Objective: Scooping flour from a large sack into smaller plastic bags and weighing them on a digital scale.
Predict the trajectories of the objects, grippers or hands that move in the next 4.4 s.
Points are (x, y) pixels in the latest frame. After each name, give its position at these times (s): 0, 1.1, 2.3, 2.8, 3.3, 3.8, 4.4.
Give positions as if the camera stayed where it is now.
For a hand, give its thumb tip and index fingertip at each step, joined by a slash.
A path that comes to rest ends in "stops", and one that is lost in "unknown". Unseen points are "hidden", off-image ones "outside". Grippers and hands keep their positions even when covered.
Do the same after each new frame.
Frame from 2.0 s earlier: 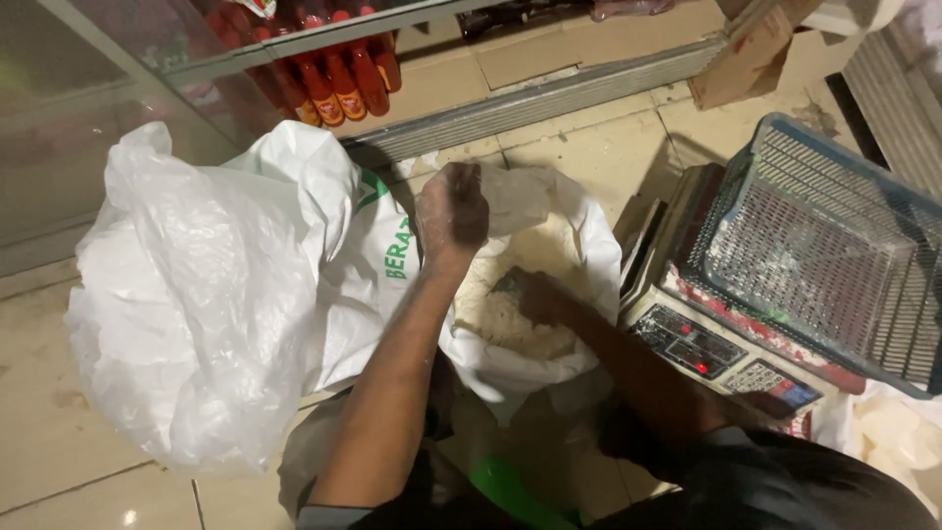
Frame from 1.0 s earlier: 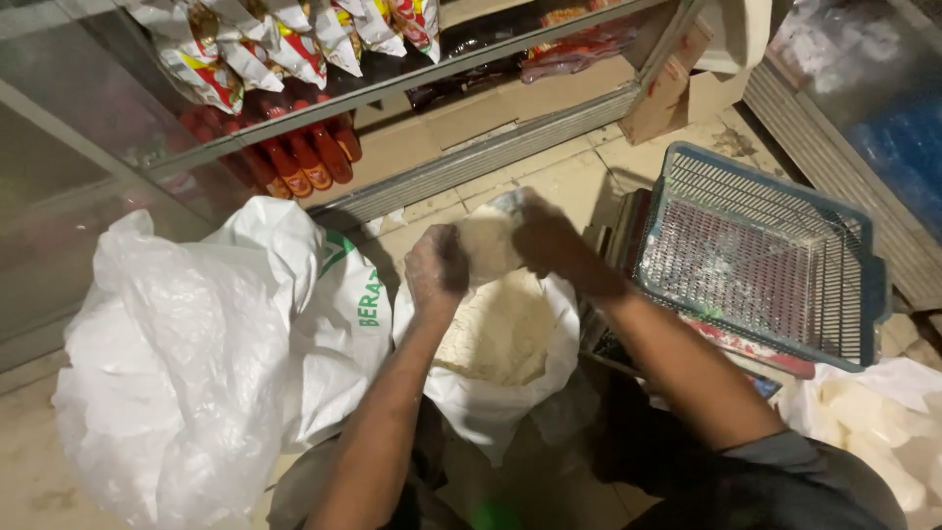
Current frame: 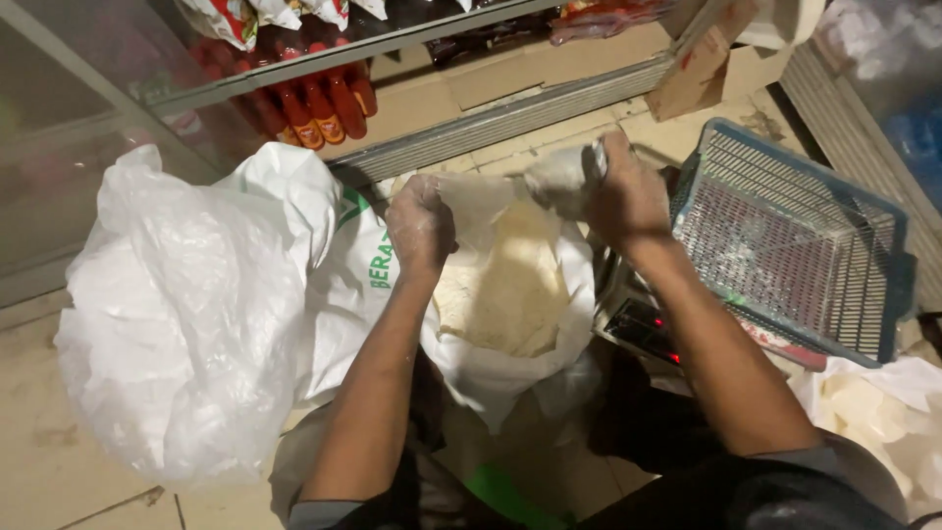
metal scoop: (562, 174) (489, 317) (494, 305) (559, 263) (516, 213) (465, 212) (542, 232)
small clear plastic bag for flour: (478, 211) (476, 212) (485, 219) (487, 226) (511, 231) (482, 250) (467, 229)
left hand: (427, 183)/(443, 190) (430, 185)/(446, 195) (438, 184)/(456, 200) (442, 195)/(456, 203) (475, 210)/(481, 203) (457, 213)/(465, 219) (424, 205)/(424, 214)
right hand: (569, 179)/(585, 146) (491, 325)/(493, 307) (539, 329)/(508, 298) (594, 259)/(585, 240) (554, 231)/(555, 224) (492, 194)/(493, 198) (566, 238)/(570, 212)

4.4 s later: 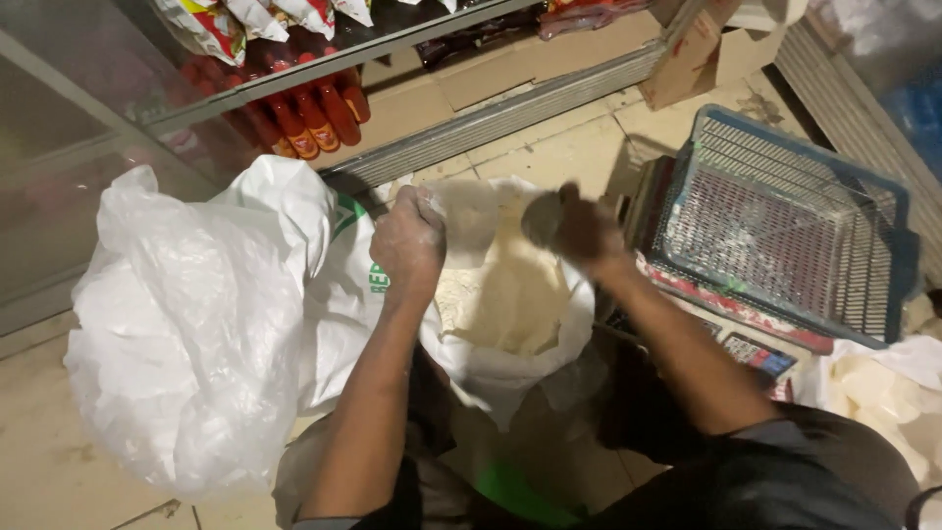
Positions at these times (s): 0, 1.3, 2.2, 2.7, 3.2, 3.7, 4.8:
metal scoop: (542, 221) (501, 286) (517, 205) (481, 191) (538, 261) (529, 271) (529, 271)
small clear plastic bag for flour: (467, 219) (479, 213) (511, 225) (492, 229) (495, 222) (489, 228) (502, 232)
left hand: (422, 197)/(423, 207) (439, 191)/(445, 203) (485, 218)/(485, 206) (461, 200)/(471, 215) (442, 198)/(453, 207) (447, 203)/(456, 211) (467, 209)/(465, 210)
right hand: (566, 225)/(569, 199) (502, 262)/(511, 289) (558, 221)/(550, 209) (512, 187)/(503, 173) (542, 266)/(553, 240) (510, 221)/(518, 230) (530, 221)/(538, 231)

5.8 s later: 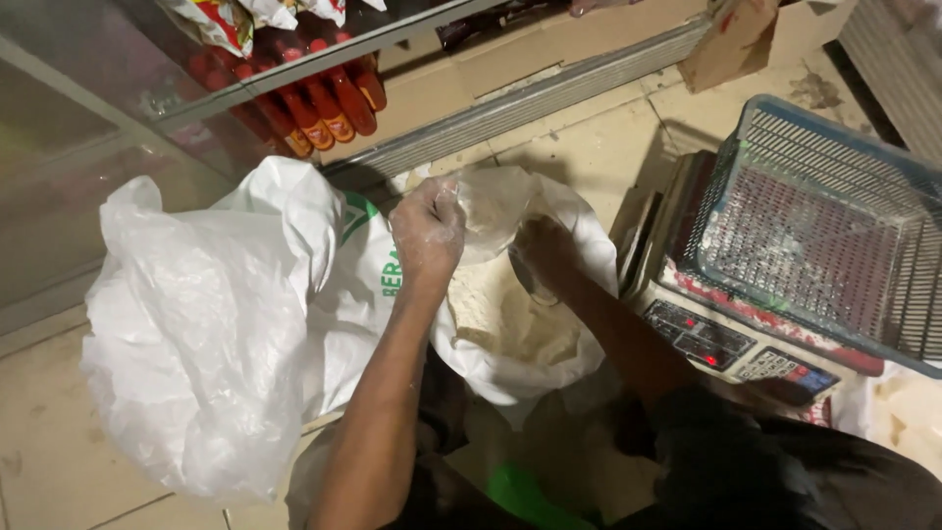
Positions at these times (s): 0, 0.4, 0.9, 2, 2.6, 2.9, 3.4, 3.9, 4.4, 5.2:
metal scoop: (531, 275) (538, 282) (532, 288) (545, 280) (514, 204) (485, 211) (535, 175) (530, 246) (508, 279) (569, 224)
small clear plastic bag for flour: (487, 211) (496, 219) (498, 224) (503, 224) (505, 229) (490, 236) (476, 233) (472, 223) (475, 220) (482, 230)
left hand: (446, 194)/(460, 188) (449, 192)/(463, 192) (452, 195)/(467, 207) (458, 189)/(469, 213) (461, 202)/(472, 213) (448, 206)/(459, 213) (427, 206)/(437, 210) (424, 203)/(435, 206) (427, 201)/(439, 206) (438, 201)/(445, 213)
right hand: (533, 249)/(532, 249) (538, 255)/(535, 253) (550, 286)/(552, 271) (577, 271)/(570, 247) (548, 202)/(554, 176) (509, 182)/(517, 196) (595, 146)/(604, 170) (558, 238)/(562, 221) (523, 276)/(525, 260) (607, 221)/(617, 220)

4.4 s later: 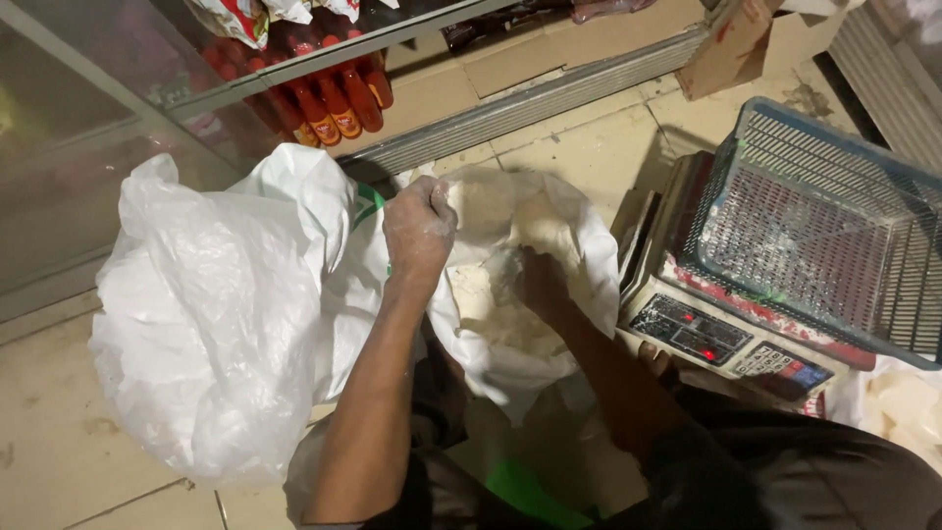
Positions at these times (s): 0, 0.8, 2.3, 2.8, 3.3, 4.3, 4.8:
metal scoop: (506, 275) (572, 217) (540, 282) (553, 288) stops
small clear plastic bag for flour: (480, 211) (486, 221) (495, 231) (525, 239) (525, 249) (520, 246) (513, 247)
left hand: (434, 191)/(445, 197) (444, 191)/(451, 204) (451, 218)/(462, 211) (482, 231)/(497, 223) (481, 244)/(481, 221) (486, 241)/(492, 222) (467, 242)/(454, 234)
right hand: (522, 273)/(523, 257) (609, 214)/(619, 214) (557, 266)/(560, 255) (560, 245)/(557, 244) (563, 230)/(558, 237) (559, 236)/(562, 243) (562, 228)/(568, 240)

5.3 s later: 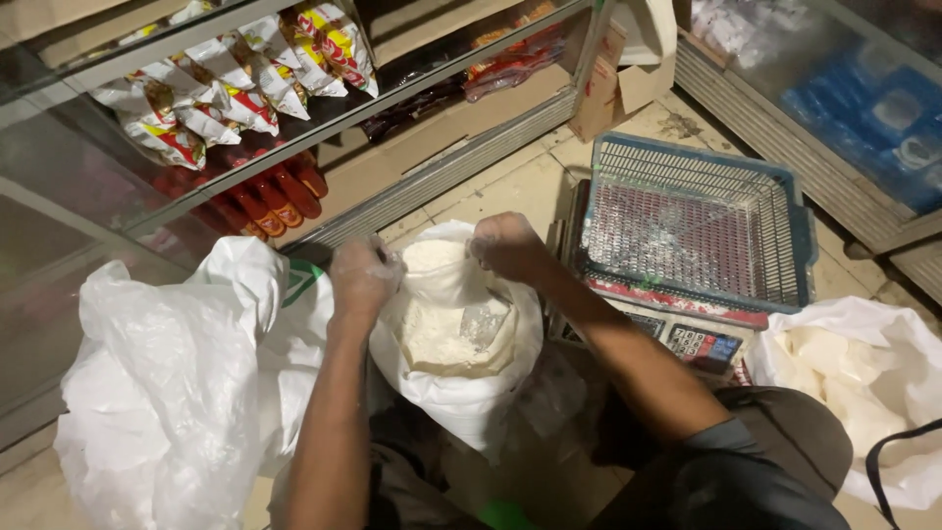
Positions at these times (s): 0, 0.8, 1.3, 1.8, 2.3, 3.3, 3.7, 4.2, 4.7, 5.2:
metal scoop: (481, 321) (481, 321) (481, 321) (481, 321) (481, 321) (481, 321) (481, 321) (475, 327) (470, 331) (444, 292)
small clear plastic bag for flour: (437, 271) (671, 200) (653, 260) (649, 261) (660, 256) (664, 265) (664, 257) (696, 256) stops
left hand: (388, 261)/(388, 263) (621, 166)/(635, 157) (641, 228)/(638, 227) (638, 226)/(637, 237) (661, 227)/(639, 221) (651, 234)/(638, 240) (666, 258)/(641, 212) (564, 249)/(542, 213) (441, 299)/(431, 286) (411, 302)/(411, 293)
right hand: (479, 251)/(480, 259) (759, 169)/(748, 190) (714, 240)/(724, 257) (697, 241)/(718, 228) (709, 236)/(732, 228) (718, 234)/(726, 250) (705, 258)/(720, 228) (610, 243)/(622, 231) (482, 298)/(484, 305) (453, 275)/(457, 281)

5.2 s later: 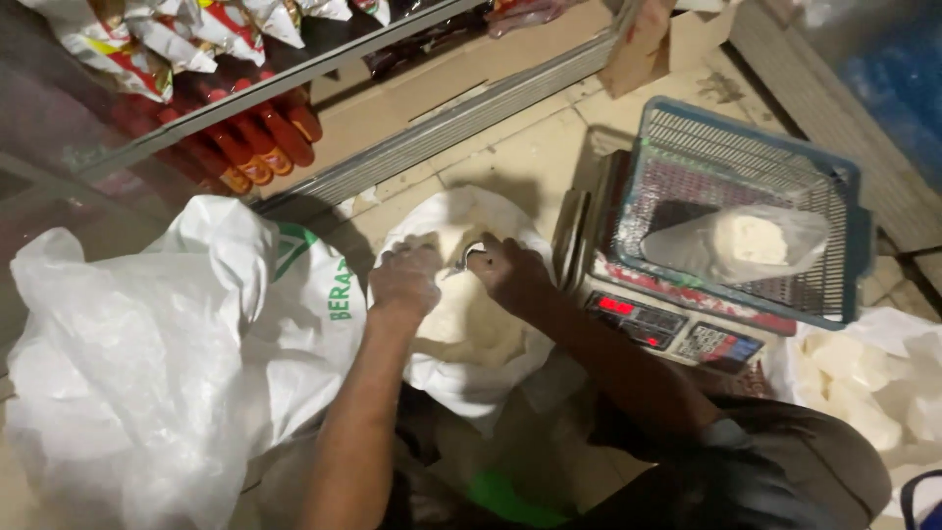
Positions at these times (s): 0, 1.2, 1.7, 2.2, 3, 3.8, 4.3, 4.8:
metal scoop: (464, 268) (815, 245) (807, 246) (840, 240) (567, 240) (737, 218) (794, 253) (782, 246)
small clear plastic bag for flour: (748, 241) (773, 262) (771, 253) (771, 253) (771, 253) (771, 253) (783, 264) (778, 260)
left hand: (426, 276)/(426, 266) (718, 299)/(718, 222) (654, 277)/(665, 213) (477, 284)/(472, 233) (459, 276)/(452, 239) (546, 272)/(554, 239) (710, 310)/(725, 237) (720, 255)/(708, 235)
right hand: (478, 252)/(482, 259) (863, 239)/(876, 223) (841, 247)/(852, 235) (920, 249)/(906, 242) (612, 217)/(623, 218) (781, 207)/(798, 216) (854, 251)/(843, 251) (818, 243)/(826, 240)

